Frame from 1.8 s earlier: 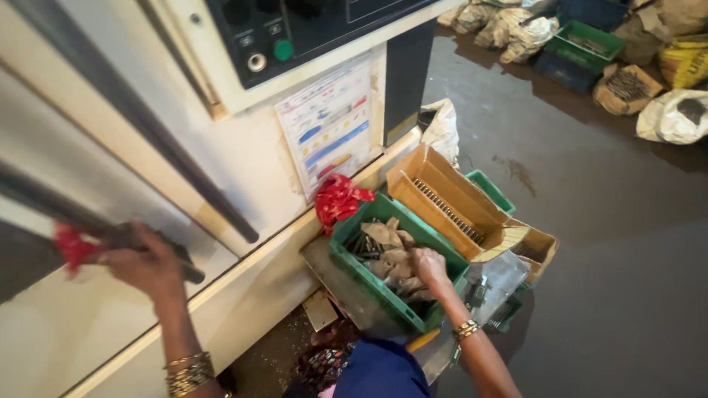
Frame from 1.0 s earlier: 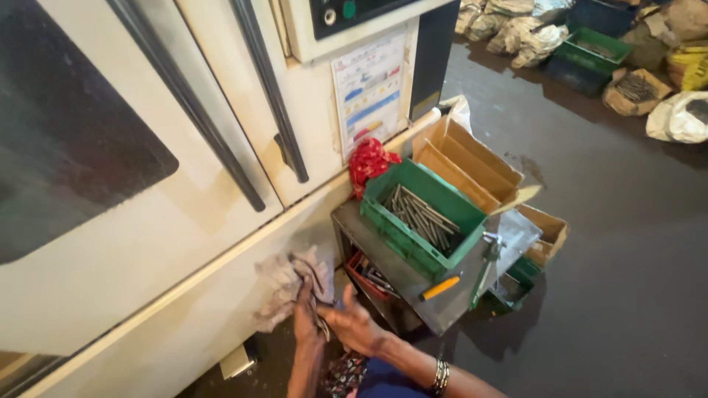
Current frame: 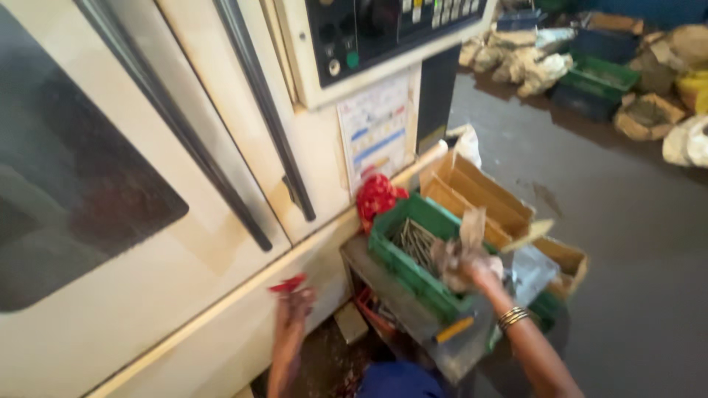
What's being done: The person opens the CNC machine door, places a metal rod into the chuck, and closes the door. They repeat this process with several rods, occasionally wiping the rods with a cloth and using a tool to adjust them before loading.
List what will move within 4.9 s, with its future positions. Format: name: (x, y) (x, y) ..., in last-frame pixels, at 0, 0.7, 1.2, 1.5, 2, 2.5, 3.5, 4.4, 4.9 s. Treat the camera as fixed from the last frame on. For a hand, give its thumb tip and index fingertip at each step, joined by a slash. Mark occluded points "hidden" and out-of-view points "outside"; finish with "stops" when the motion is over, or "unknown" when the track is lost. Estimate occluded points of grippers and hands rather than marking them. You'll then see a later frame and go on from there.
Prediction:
beige wiping cloth: (465, 254) (422, 251) (415, 248) (430, 261) (439, 272) (433, 265) (411, 263) (413, 243) (436, 259)
left hand: (301, 296)/(302, 281) (207, 172)/(171, 174) (210, 180)/(167, 178) (216, 175)/(169, 177) (220, 176)/(187, 172) (218, 174)/(195, 173) (224, 177)/(199, 170) (226, 179)/(215, 174) (225, 183)/(215, 181)
right hand: (449, 244)/(459, 235) (409, 244)/(410, 241) (405, 252)/(415, 254) (438, 257)/(448, 258) (429, 278)/(436, 275) (417, 264)/(421, 256) (417, 270)/(406, 249) (414, 234)/(419, 228) (405, 222)/(413, 208)

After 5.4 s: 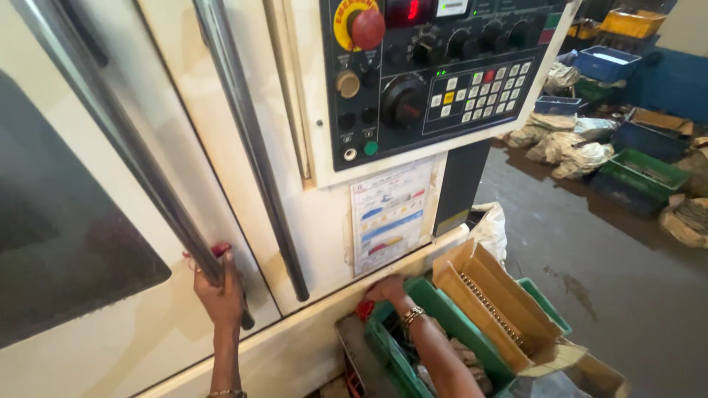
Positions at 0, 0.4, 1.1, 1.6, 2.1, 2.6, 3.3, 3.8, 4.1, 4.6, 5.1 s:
beige wiping cloth: (456, 365) (434, 354) (440, 357) (450, 285) (575, 323) outside (565, 394) outside stops
hollow metal rod: hidden hidden hidden hidden hidden hidden hidden hidden hidden (443, 359) (436, 325)
right hand: (363, 291)/(376, 291) (432, 351)/(444, 349) (434, 358)/(430, 354) (467, 289)/(459, 274) (579, 331)/(591, 315) outside/(636, 395) (541, 376)/(548, 361) (457, 364)/(453, 349) (437, 374)/(434, 362) (436, 369)/(433, 361) (445, 349)/(447, 332)

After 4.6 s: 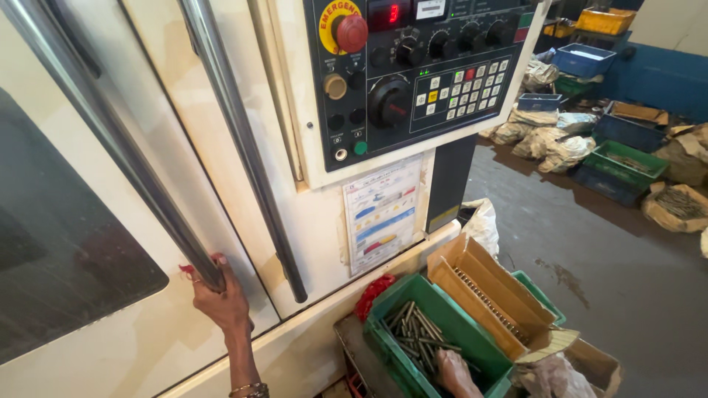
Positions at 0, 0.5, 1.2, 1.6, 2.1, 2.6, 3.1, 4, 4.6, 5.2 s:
hollow metal rod: (440, 349) (431, 316) (450, 291) (444, 285) (442, 337) (429, 351) (428, 343) (431, 336) stops
left hand: (221, 256)/(221, 259) (224, 259)/(224, 262) (227, 256)/(228, 260) (229, 257)/(229, 260) (229, 255)/(228, 258) (207, 209)/(217, 212) (227, 221)/(239, 225) (201, 225)/(239, 231) (208, 223)/(240, 232) (207, 225)/(246, 232)
right hand: (434, 360)/(431, 351) (441, 338)/(442, 322) (446, 316)/(440, 288) (450, 306)/(437, 287) (429, 327)/(430, 322) (418, 337)/(423, 339) (416, 328)/(430, 344) (417, 318)/(437, 334) stops

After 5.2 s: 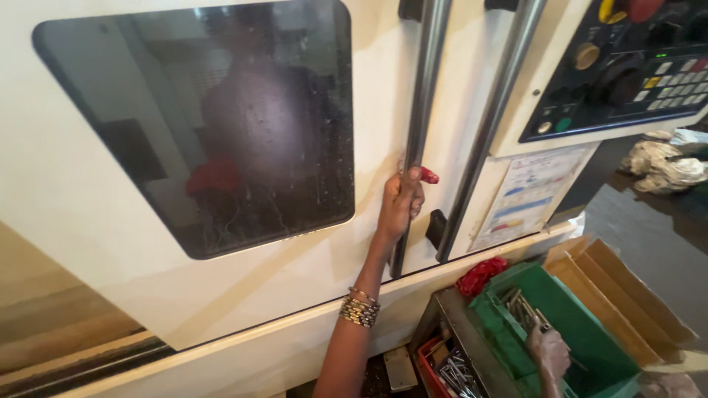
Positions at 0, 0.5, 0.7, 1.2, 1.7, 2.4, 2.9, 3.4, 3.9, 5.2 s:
cream sliding machine door with window and bar handle: (221, 138) (221, 138) (221, 138) (221, 138) (207, 150) (67, 174) outside outside stops
hollow metal rod: (544, 329) (543, 331) (543, 329) (538, 328) (544, 340) (465, 302) (223, 252) (135, 263) (155, 264) (149, 275)
hollow metal rod: hidden hidden hidden hidden hidden hidden (256, 146) (256, 146) (266, 136) (270, 135)
left hand: (413, 170)/(433, 185) (416, 171)/(434, 187) (414, 169)/(434, 184) (417, 169)/(419, 176) (395, 178)/(386, 172) (271, 233)/(241, 209) (235, 269)/(170, 216) (177, 248)/(134, 229) (185, 244)/(145, 230) (177, 254)/(152, 248)
right hand: (533, 311)/(547, 333) (533, 312)/(546, 331) (534, 313)/(546, 331) (531, 311)/(540, 328) (522, 302)/(528, 311) (454, 296)/(449, 296) (210, 260)/(216, 257) (273, 152)/(269, 153) (266, 135)/(263, 141) (264, 139)/(262, 140)

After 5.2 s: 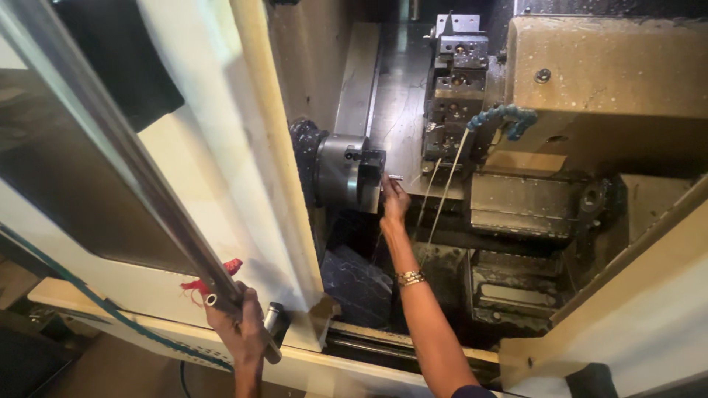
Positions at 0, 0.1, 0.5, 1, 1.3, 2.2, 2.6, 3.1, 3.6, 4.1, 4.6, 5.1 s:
cream sliding machine door with window and bar handle: (105, 171) (105, 171) (105, 171) (105, 171) (105, 171) (105, 171) (105, 171) (294, 259) (364, 233) (389, 203) (349, 182) (349, 182)
hollow metal rod: (221, 304) (220, 305) (218, 305) (214, 303) (208, 311) (184, 312) (227, 314) (275, 316) (387, 354) (458, 357) (437, 369) outside
hollow metal rod: (391, 178) (391, 178) (396, 179) (398, 181) (399, 181) (391, 202) (391, 202) hidden hidden hidden hidden hidden
left hand: (250, 291)/(234, 277) (250, 292)/(234, 276) (246, 291)/(228, 268) (244, 291)/(223, 270) (236, 294)/(217, 273) (197, 295)/(215, 270) (243, 288)/(263, 267) (268, 293)/(287, 274) (400, 343)/(405, 300) (469, 348)/(469, 297) (457, 363)/(452, 335) outside
right hand: (384, 176)/(383, 175) (388, 176)/(388, 175) (396, 176)/(397, 179) (397, 178)/(397, 181) (399, 176)/(397, 179) (406, 316)/(419, 313) outside outside outside outside outside outside

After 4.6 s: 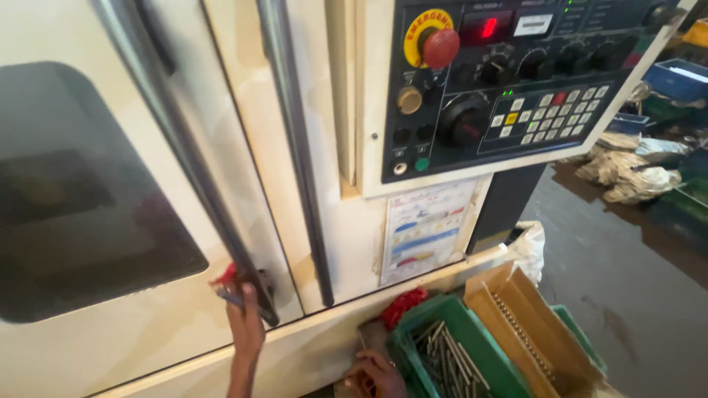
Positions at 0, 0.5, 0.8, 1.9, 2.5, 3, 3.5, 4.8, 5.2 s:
hollow metal rod: (239, 302) outside outside (324, 364) (448, 347) (443, 345) (448, 349) (444, 343) (444, 342)
left hand: (247, 287)/(248, 273) outside/(269, 377) outside outside (252, 318)/(224, 291) (274, 227)/(283, 226) (281, 235)/(294, 238) (277, 233)/(288, 238) (276, 232)/(287, 237)
right hand: (351, 377)/(357, 372) outside outside/(272, 396) (325, 364)/(320, 359) (437, 336)/(441, 333) (425, 333)/(434, 329) (436, 333)/(443, 348) stops

